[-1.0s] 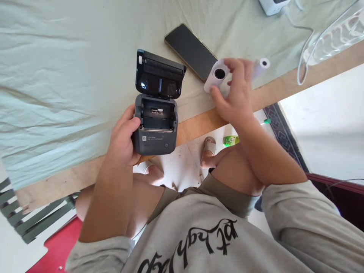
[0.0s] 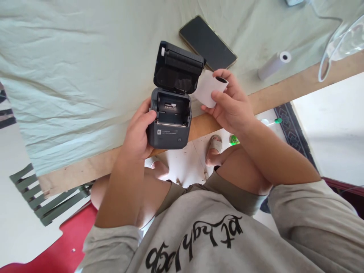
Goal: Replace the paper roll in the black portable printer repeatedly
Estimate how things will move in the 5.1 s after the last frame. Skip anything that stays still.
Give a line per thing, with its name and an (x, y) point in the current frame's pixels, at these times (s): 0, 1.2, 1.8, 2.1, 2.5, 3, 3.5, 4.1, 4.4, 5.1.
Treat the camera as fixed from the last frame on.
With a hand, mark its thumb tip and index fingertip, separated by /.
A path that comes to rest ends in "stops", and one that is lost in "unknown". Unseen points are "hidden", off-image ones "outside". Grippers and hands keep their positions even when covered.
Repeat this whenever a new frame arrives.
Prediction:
black portable printer: (172, 112) (172, 112) (172, 112) (169, 114) (169, 113) (168, 111) (167, 118) (167, 118) (164, 117) (167, 111)
paper roll with wide black core: (212, 88) (220, 97) (252, 61) (170, 110) (167, 113) (170, 122) (170, 138) (170, 136) (167, 135) (169, 118)
left hand: (154, 107)/(163, 100) (156, 110)/(164, 99) (156, 110)/(163, 102) (154, 109)/(162, 103) (152, 110)/(158, 99) (167, 125)/(158, 99) (163, 119)/(160, 102) (141, 104)/(156, 103) (142, 102)/(156, 104) (146, 104)/(159, 99)
right hand: (212, 92)/(209, 78) (222, 67)/(216, 82) (258, 45)/(252, 16) (182, 119)/(153, 96) (180, 112)/(178, 118) (207, 75)/(205, 53) (171, 124)/(164, 93) (179, 119)/(167, 97) (175, 128)/(166, 95) (175, 107)/(169, 104)

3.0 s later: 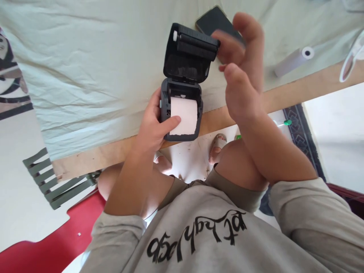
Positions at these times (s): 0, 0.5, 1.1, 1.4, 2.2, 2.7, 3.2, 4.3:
paper roll with wide black core: (184, 114) (184, 130) (184, 128) (180, 127) (183, 110) (192, 111) (241, 76) (238, 80)
white paper roll with narrow core: (293, 61) (293, 61) (293, 61) (293, 61) (293, 61) (293, 61) (293, 61) (306, 53)
left hand: (181, 117)/(173, 91) (178, 110)/(174, 93) (158, 93)/(171, 94) (158, 92)/(171, 95) (163, 94)/(174, 90) (165, 96)/(169, 84) (164, 92)/(168, 83) (165, 92)/(172, 82)
right hand: (229, 65)/(230, 40) (187, 115)/(180, 84) (195, 111)/(184, 87) (189, 120)/(183, 85) (189, 99)/(182, 96) (203, 114)/(197, 90) (226, 85)/(236, 73) (294, 64)/(344, 20)

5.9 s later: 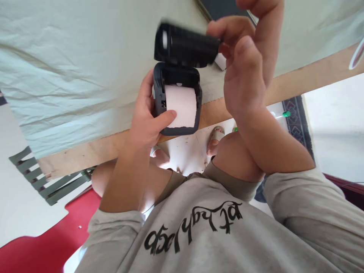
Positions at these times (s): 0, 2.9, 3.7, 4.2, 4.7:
black portable printer: (179, 87) (176, 98) (177, 103) (178, 102) (178, 98)
white paper roll with narrow core: (181, 105) (179, 124) stops
left hand: (175, 115)/(158, 68) (175, 99)/(171, 82) (173, 96)/(173, 87) (173, 95)/(175, 90) (179, 95)/(172, 82)

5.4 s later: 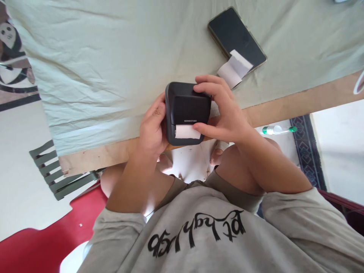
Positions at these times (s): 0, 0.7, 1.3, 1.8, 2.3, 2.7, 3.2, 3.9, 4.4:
paper roll with wide black core: (230, 74) (230, 74) (230, 74) (230, 74) (228, 74) (227, 87) (239, 79) (239, 82) (247, 91)
white paper roll with narrow core: (187, 132) (193, 117) (283, 99) (292, 69) (283, 68) stops
left hand: (165, 98)/(178, 97) (179, 108)/(185, 96) (179, 108)/(186, 103) (173, 107)/(186, 106) (175, 107)/(186, 103) stops
right hand: (194, 127)/(192, 91) (202, 104)/(196, 107) (297, 107)/(280, 80) (271, 79)/(287, 65) (226, 88)/(223, 78) (226, 101)/(220, 80) (243, 82)/(240, 74) (240, 77)/(236, 64) (223, 104)/(233, 58)

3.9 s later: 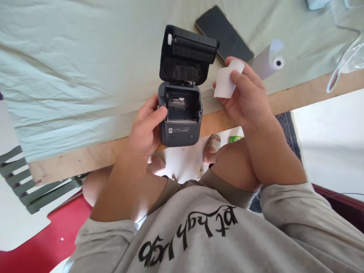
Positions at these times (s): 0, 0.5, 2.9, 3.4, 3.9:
paper roll with wide black core: (229, 80) (235, 87) (183, 136) (182, 134) (175, 133)
left hand: (165, 104)/(174, 97) (165, 102)/(176, 97) (177, 115)/(173, 95) (148, 98)/(170, 88) (144, 90)/(170, 97)
right hand: (230, 73)/(225, 61) (214, 98)/(223, 49) (184, 123)/(181, 86) (187, 125)/(183, 81) (183, 132)/(178, 82)

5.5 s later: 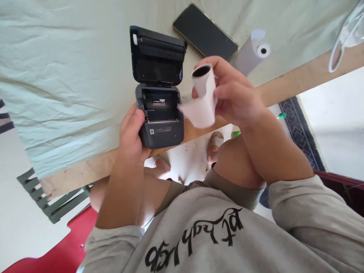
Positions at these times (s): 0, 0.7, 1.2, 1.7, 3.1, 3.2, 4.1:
paper roll with wide black core: (203, 93) (206, 81) (207, 76) stops
white paper roll with narrow core: (252, 55) (252, 55) (252, 55) (266, 38) (169, 103) (167, 102) (161, 121)
left hand: (133, 106)/(154, 104) (137, 108)/(155, 106) (136, 107)/(155, 106) (136, 106)/(156, 106) (141, 109)/(154, 110) (141, 109)/(155, 111) (142, 113)/(155, 109)
right hand: (206, 98)/(197, 78) (199, 95)/(206, 67) (255, 73)/(265, 34) (258, 58)/(295, 10) (177, 108)/(144, 91) (175, 105)/(149, 88) (160, 134)/(167, 129)

